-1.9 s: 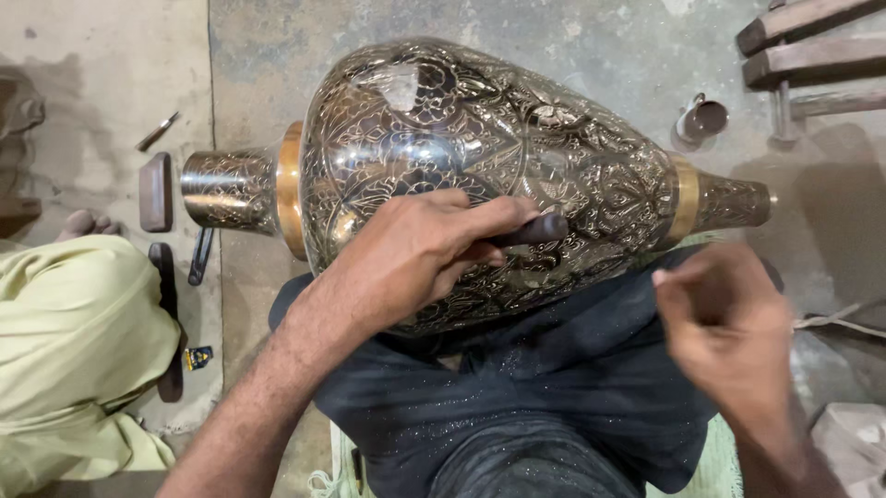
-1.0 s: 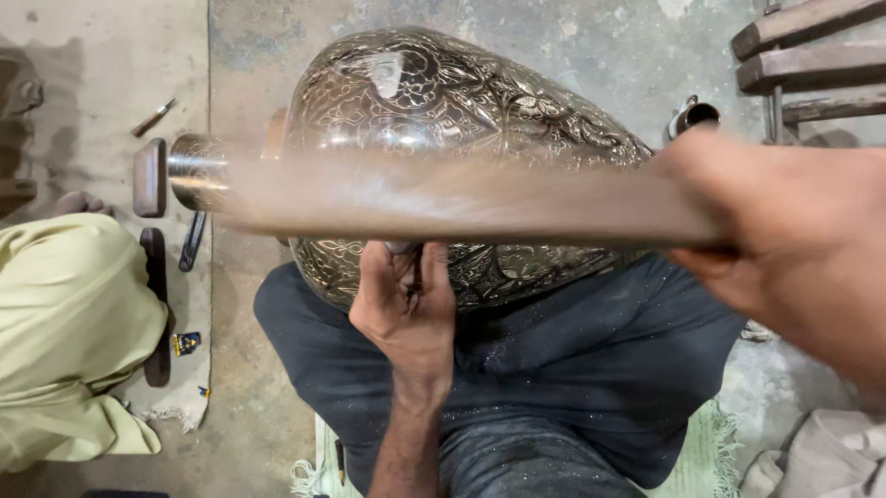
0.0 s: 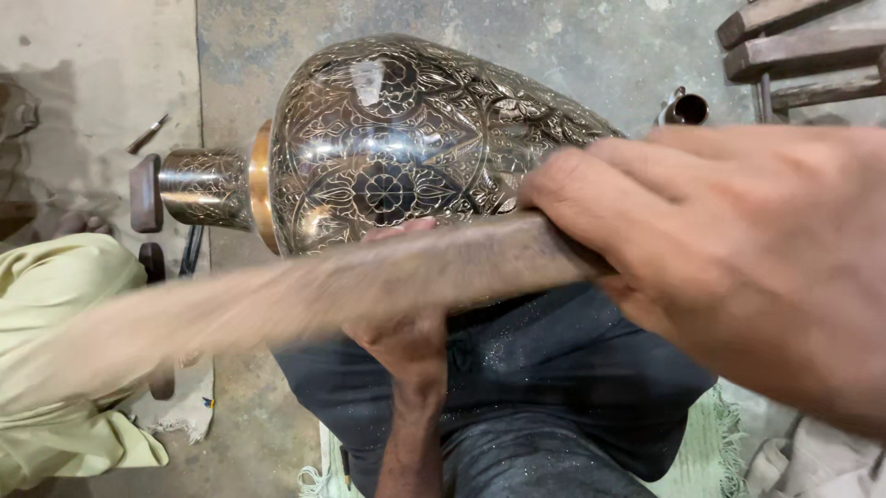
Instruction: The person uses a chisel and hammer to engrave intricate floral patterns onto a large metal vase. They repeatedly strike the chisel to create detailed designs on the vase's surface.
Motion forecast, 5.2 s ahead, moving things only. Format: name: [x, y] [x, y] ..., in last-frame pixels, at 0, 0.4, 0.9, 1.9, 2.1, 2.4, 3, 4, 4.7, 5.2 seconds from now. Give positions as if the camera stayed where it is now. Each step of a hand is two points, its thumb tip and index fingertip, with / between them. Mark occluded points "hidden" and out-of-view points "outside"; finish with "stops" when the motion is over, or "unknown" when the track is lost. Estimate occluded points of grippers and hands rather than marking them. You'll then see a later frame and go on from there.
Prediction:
dark metal chisel: [348, 230] [290, 200] [550, 187] [547, 198] [545, 207] [555, 198] [553, 200] [565, 192] [559, 200] [549, 205]
wooden mallet stick: [325, 293] [568, 166] [645, 217] [618, 189] [620, 202] [644, 200] [629, 191] [829, 164] [708, 185] [658, 182]
left hand: [434, 255]/[421, 236] [349, 206]/[302, 185] [535, 210]/[555, 171] [542, 219]/[558, 183] [542, 226]/[562, 188] [530, 204]/[568, 184] [543, 217]/[565, 176] [543, 219]/[563, 183] [535, 219]/[564, 186] [525, 226]/[554, 187]
right hand: [577, 238]/[564, 196] [653, 237]/[681, 195] [692, 290]/[706, 249] [692, 245]/[708, 221] [688, 249]/[699, 219] [699, 247]/[714, 223] [689, 243]/[707, 221] [690, 232]/[711, 229] [689, 240]/[713, 230] [683, 251]/[704, 229]

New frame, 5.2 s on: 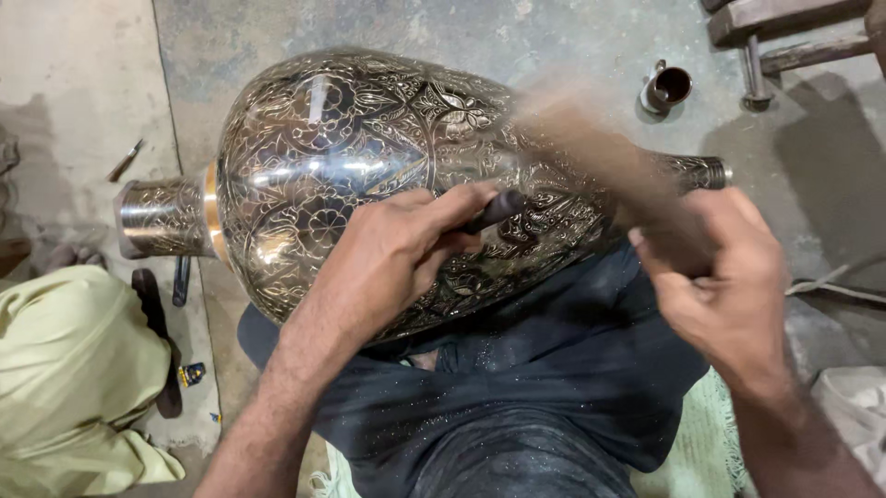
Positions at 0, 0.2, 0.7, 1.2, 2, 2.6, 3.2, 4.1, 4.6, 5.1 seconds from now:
dark metal chisel: [493, 212] [480, 224] [486, 200] [476, 199] [560, 200] [564, 199] [566, 207] [553, 212] [559, 203] [546, 198]
wooden mallet stick: [616, 173] [572, 206] [588, 172] [590, 170] [618, 201] [631, 196] [659, 183] [627, 206] [628, 187] [614, 193]
left hand: [471, 235]/[495, 192] [476, 238]/[496, 201] [469, 227]/[483, 188] [469, 224]/[486, 191] [537, 221]/[560, 191] [535, 217]/[553, 195] [524, 215]/[561, 196] [527, 220]/[570, 199] [544, 222]/[553, 193] [543, 224]/[552, 190]
right hand: [649, 246]/[668, 220] [643, 258]/[651, 233] [666, 237]/[669, 202] [658, 242]/[674, 219] [650, 279]/[656, 237] [655, 272]/[669, 256] [657, 263]/[671, 250] [676, 249]/[676, 226] [672, 256]/[679, 214] [672, 262]/[678, 229]

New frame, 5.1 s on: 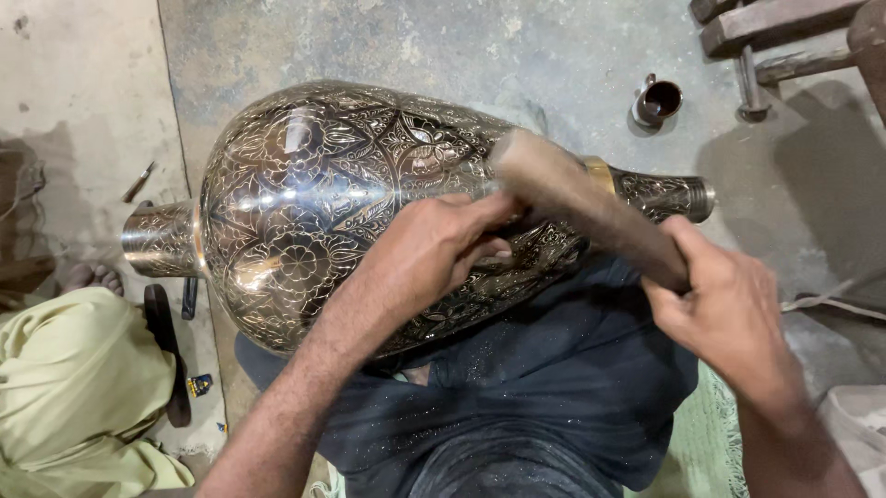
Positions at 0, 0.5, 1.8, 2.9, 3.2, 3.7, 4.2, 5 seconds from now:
large engraved metal vase: [385, 212] [385, 212] [385, 212] [385, 212] [385, 212] [403, 230] [395, 236] [361, 253]
dark metal chisel: [515, 219] [520, 228] [250, 258] [463, 283] [485, 283] [37, 267] [115, 258] [58, 250]
wooden mallet stick: [592, 208] [603, 221] [462, 344] [601, 321] [580, 308] [728, 195] [729, 145] [567, 290]
left hand: [512, 244]/[521, 210] [496, 244]/[522, 218] [283, 280]/[248, 229] [452, 303]/[470, 274] [479, 299]/[501, 273] [45, 255]/[25, 254] [77, 273]/[139, 222] [86, 272]/[68, 258]
right hand: [651, 276]/[656, 243] [637, 273]/[640, 252] [483, 429]/[486, 399] [575, 394]/[576, 369] [562, 391]/[581, 367] [690, 221]/[698, 188] [699, 179]/[685, 179] [539, 369]/[536, 360]

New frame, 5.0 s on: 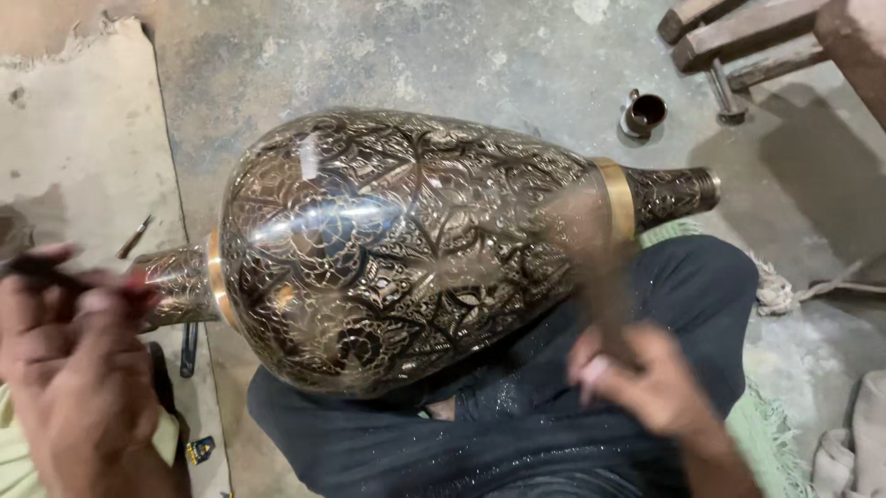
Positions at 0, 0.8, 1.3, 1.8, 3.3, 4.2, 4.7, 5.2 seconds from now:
dark metal chisel: [69, 282] [510, 240] [514, 247] [510, 245] [514, 253] [508, 241] [507, 252] [507, 241]
wooden mallet stick: [602, 284] [610, 249] [609, 226] [684, 210] [625, 230] [636, 221] [680, 229] [719, 191]
left hand: [99, 305]/[79, 291] [493, 263]/[515, 222] [495, 265]/[517, 226] [498, 269]/[511, 223] [497, 273]/[510, 239] [493, 263]/[506, 215] [492, 276]/[504, 238] [487, 268]/[501, 227]
right hand: [586, 370]/[580, 361] [625, 336]/[633, 314] [655, 307]/[659, 273] [662, 277]/[674, 256] [661, 279]/[670, 263] [652, 263]/[665, 255] [651, 276]/[667, 265] [634, 260]/[653, 251]

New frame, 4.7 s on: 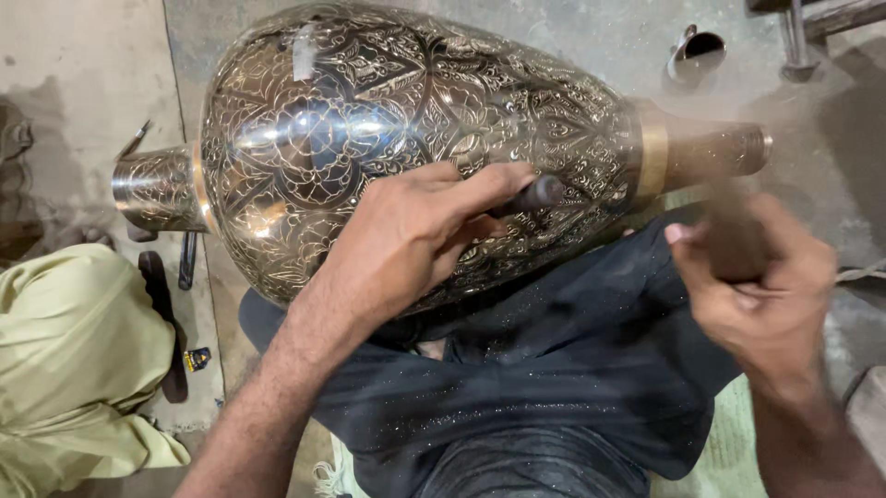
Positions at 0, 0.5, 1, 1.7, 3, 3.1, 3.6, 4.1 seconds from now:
dark metal chisel: [526, 196] [527, 184] [509, 203] [514, 199] [494, 185] [498, 176] [487, 181] [464, 196]
wooden mallet stick: [727, 194] [792, 147] [607, 186] [722, 183] [589, 159] [765, 132] [717, 155] [562, 172]
left hand: [504, 223]/[524, 180] [500, 214]/[522, 166] [503, 223]/[528, 181] [492, 215]/[509, 179] [460, 209]/[495, 160] [466, 204]/[492, 159] [464, 215]/[472, 165] [461, 212]/[476, 163]
right hand: [682, 245]/[702, 233] [669, 222]/[694, 214] [666, 247]/[686, 236] [677, 236]/[698, 216] [686, 210]/[709, 195] [697, 198]/[728, 184] [662, 200]/[689, 173] [685, 219]/[709, 188]

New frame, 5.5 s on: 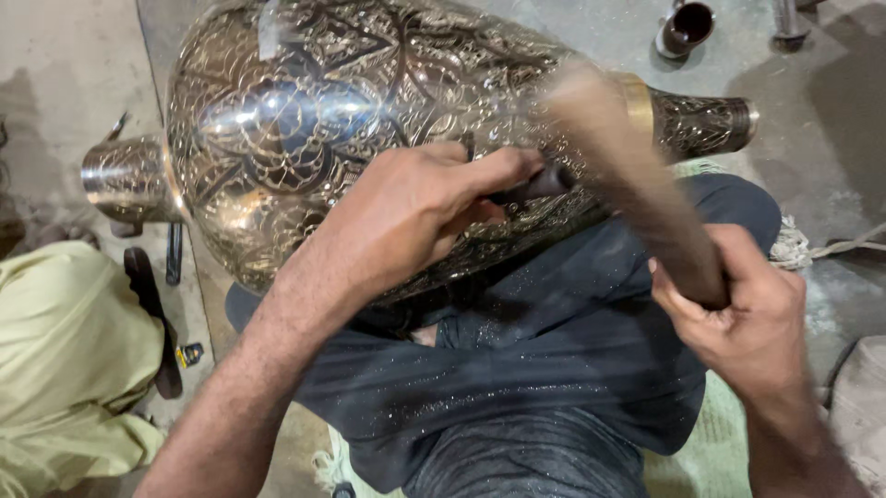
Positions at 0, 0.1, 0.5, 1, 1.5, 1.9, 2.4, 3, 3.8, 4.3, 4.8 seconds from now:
wooden mallet stick: [640, 187] [712, 221] [784, 186] [611, 204] [699, 209] [705, 213] [785, 263] [731, 214] [664, 244] [620, 197] [620, 189]
left hand: [502, 208]/[528, 174] [499, 215]/[532, 175] [493, 210]/[530, 174] [481, 211]/[537, 174] [479, 204]/[532, 177] [482, 205]/[539, 177] [481, 207]/[541, 180] [484, 203]/[537, 176] [475, 200]/[538, 183] [489, 200]/[536, 175] [482, 196]/[538, 173]
right hand: [651, 282]/[667, 260] [650, 279]/[668, 259] [660, 280]/[690, 264] [635, 286]/[653, 272] [631, 275]/[660, 262] [623, 287]/[657, 275] [630, 285]/[666, 275] [631, 282]/[661, 274] [626, 278]/[659, 269] [629, 282]/[651, 268] [629, 273]/[655, 260]

